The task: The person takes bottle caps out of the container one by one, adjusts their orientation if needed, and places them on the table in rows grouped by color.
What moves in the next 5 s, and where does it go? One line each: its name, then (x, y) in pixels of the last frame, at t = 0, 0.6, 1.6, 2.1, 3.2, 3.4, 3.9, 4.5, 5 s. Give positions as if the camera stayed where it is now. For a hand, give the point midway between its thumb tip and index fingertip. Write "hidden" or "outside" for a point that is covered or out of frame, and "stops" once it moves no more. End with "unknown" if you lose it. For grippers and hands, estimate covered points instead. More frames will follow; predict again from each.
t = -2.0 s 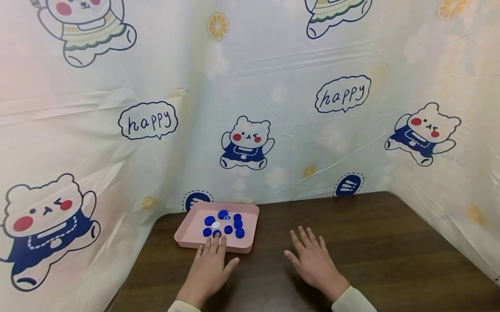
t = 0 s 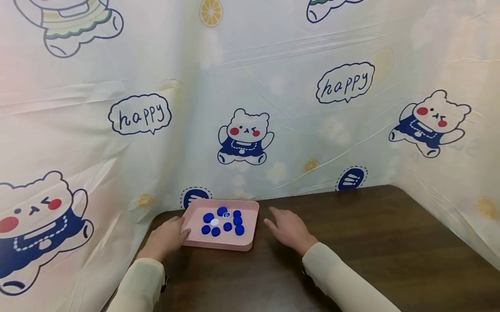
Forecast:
pink plastic tray: (218, 224) (218, 224) (217, 224) (217, 224) (224, 229) (226, 230) (233, 232) (241, 235) (249, 239)
left hand: (180, 225) (175, 218) (166, 229) (167, 231) (173, 239) (175, 241) (181, 245) (189, 249) (197, 257)
right hand: (261, 215) (254, 213) (250, 219) (248, 220) (256, 228) (258, 229) (264, 228) (273, 228) (281, 229)

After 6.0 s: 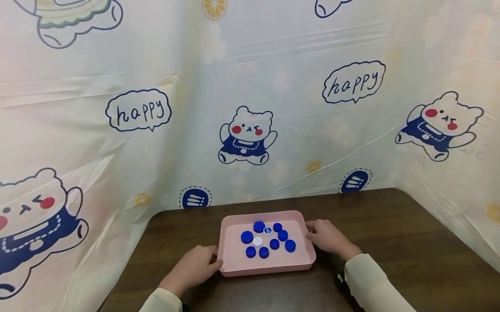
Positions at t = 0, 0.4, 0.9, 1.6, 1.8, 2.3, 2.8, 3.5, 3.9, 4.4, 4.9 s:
pink plastic tray: (266, 243) (272, 245) (276, 245) stops
left hand: (214, 263) (222, 266) (226, 267) (225, 265) (225, 258) (223, 237) (221, 223) (225, 226) stops
right hand: (298, 231) (304, 232) (308, 233) (309, 234) (309, 234) (308, 234) (309, 234) (308, 234) (308, 234) (305, 223) (283, 215)

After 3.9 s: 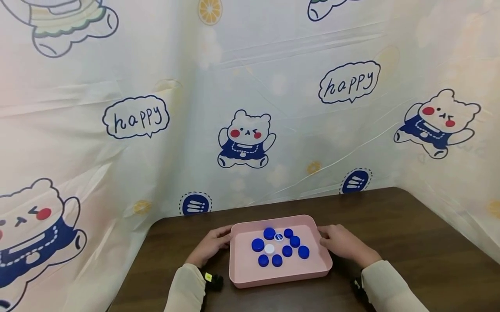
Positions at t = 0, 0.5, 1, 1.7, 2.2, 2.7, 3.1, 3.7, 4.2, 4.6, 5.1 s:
right hand: (311, 237) (307, 226) (284, 219) (263, 228) (261, 233) (260, 235) (260, 238) (260, 239) (258, 235) stops

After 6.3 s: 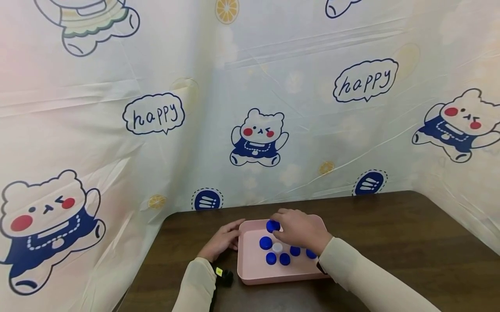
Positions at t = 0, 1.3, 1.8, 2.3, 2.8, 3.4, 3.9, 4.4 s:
large blue bottle cap: (273, 226) (264, 249) (259, 259) (253, 271) (246, 283) (237, 299) (234, 304) (234, 308)
right hand: (265, 229) (256, 252) (250, 263) (244, 275) (236, 288) (225, 304) (224, 310) outside

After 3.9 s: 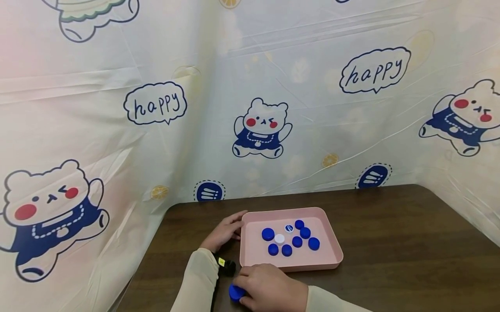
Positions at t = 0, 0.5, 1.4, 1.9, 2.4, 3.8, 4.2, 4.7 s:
right hand: (227, 297) (228, 301) (228, 304) (228, 304) (229, 304) (234, 256) (239, 241) (243, 232)

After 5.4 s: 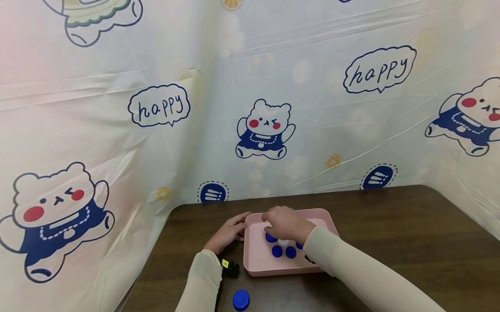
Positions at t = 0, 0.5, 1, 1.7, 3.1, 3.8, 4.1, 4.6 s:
right hand: (256, 227) (258, 230) (258, 236) (259, 238) (258, 234) (256, 234) (255, 236) (252, 239)

